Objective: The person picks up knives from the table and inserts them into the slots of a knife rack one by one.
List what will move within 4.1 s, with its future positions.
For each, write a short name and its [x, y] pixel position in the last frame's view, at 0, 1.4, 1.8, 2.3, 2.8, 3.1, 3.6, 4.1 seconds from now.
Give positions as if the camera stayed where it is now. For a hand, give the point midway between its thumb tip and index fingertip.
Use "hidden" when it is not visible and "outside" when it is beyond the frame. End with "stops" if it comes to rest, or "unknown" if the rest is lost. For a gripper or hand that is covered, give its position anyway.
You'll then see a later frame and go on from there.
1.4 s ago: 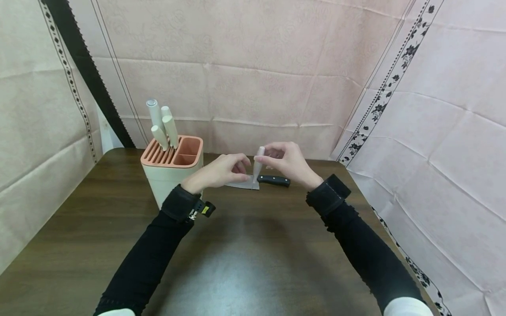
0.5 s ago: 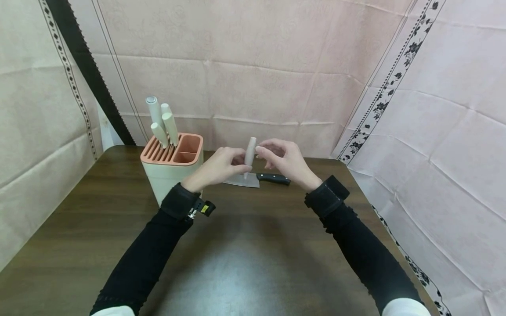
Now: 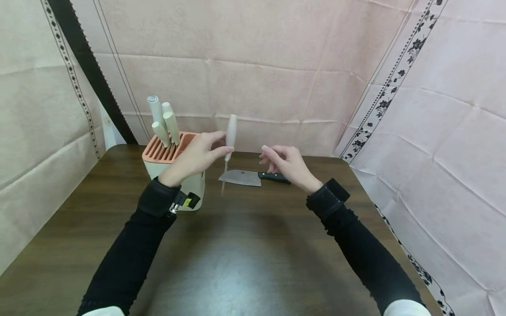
small knife with pale pink handle: [229, 145] [151, 105] [136, 94] [141, 100] [145, 114] [148, 120] [151, 127] [153, 131]
left hand: [231, 146] [152, 98] [137, 88] [141, 95] [143, 112] [146, 121] [151, 130] [153, 135]
right hand: [260, 154] [259, 161] [260, 162] [263, 164] [263, 165] [263, 166] [266, 167] [273, 168]

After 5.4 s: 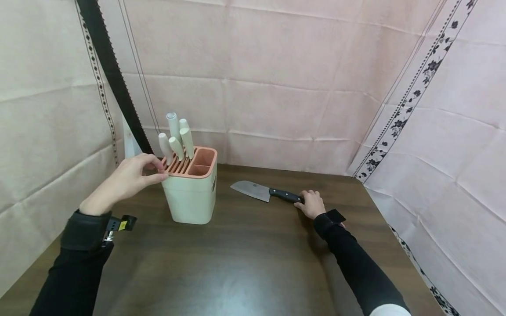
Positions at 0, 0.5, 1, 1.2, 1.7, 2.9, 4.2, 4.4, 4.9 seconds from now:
large knife with black handle: [268, 192] [272, 186] [289, 171] [298, 166] [315, 180] [303, 184] [289, 188] [288, 189] [283, 190]
left hand: [163, 174] [167, 174] [183, 177] [190, 179] [204, 177] [231, 174] [240, 177] [240, 177] [244, 178]
right hand: [296, 199] [300, 188] [313, 155] [322, 146] [327, 151] [312, 150] [297, 153] [295, 155] [289, 156]

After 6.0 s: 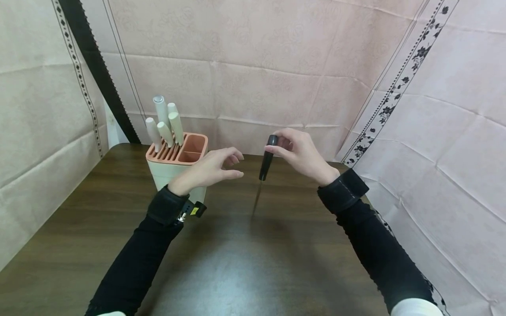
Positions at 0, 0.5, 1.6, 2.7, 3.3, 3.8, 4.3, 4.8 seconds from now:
large knife with black handle: [262, 181] [256, 183] [247, 183] [222, 160] [209, 145] [187, 128] [162, 116] [139, 106]
left hand: [240, 168] [243, 168] [253, 170] [225, 144] [212, 127] [192, 107] [166, 93] [141, 79]
right hand: [267, 147] [260, 148] [255, 147] [267, 159] [267, 164] [268, 165] stops

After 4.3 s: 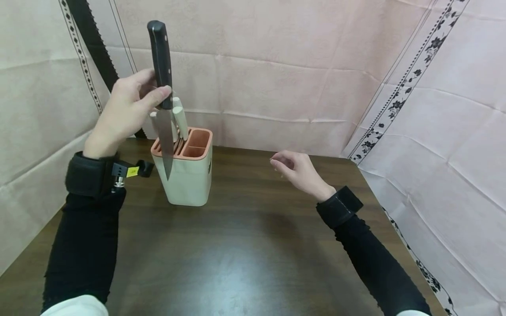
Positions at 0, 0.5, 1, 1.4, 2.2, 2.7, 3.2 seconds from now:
large knife with black handle: [164, 111] [141, 101] [136, 90] [142, 85] [156, 109] stops
left hand: [168, 87] [143, 74] [137, 64] [142, 60] [153, 91] [157, 108] [155, 113]
right hand: [270, 163] [270, 164] [269, 165] [271, 166] [273, 169] [275, 170] [276, 173]

